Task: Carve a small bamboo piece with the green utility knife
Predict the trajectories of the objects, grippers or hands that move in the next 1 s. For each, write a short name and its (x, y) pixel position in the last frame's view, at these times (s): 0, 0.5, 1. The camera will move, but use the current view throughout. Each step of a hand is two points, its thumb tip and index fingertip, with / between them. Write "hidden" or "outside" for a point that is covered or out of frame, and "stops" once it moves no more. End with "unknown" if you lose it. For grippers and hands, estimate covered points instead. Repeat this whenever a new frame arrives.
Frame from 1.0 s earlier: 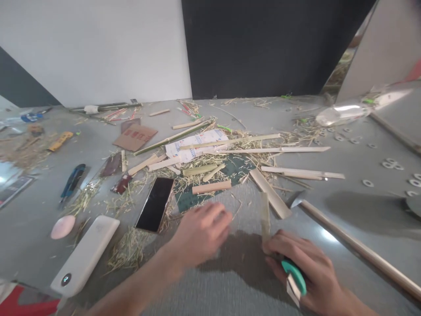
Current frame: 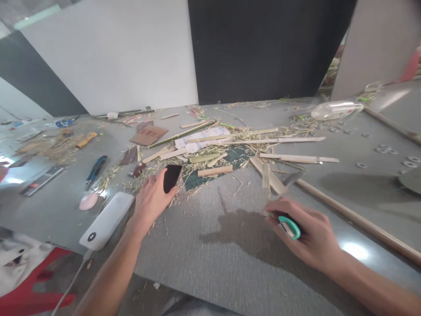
black smartphone: (168, 183) (173, 190) (172, 190)
left hand: (175, 186)/(167, 170) (170, 197)/(168, 173) (172, 204)/(170, 172)

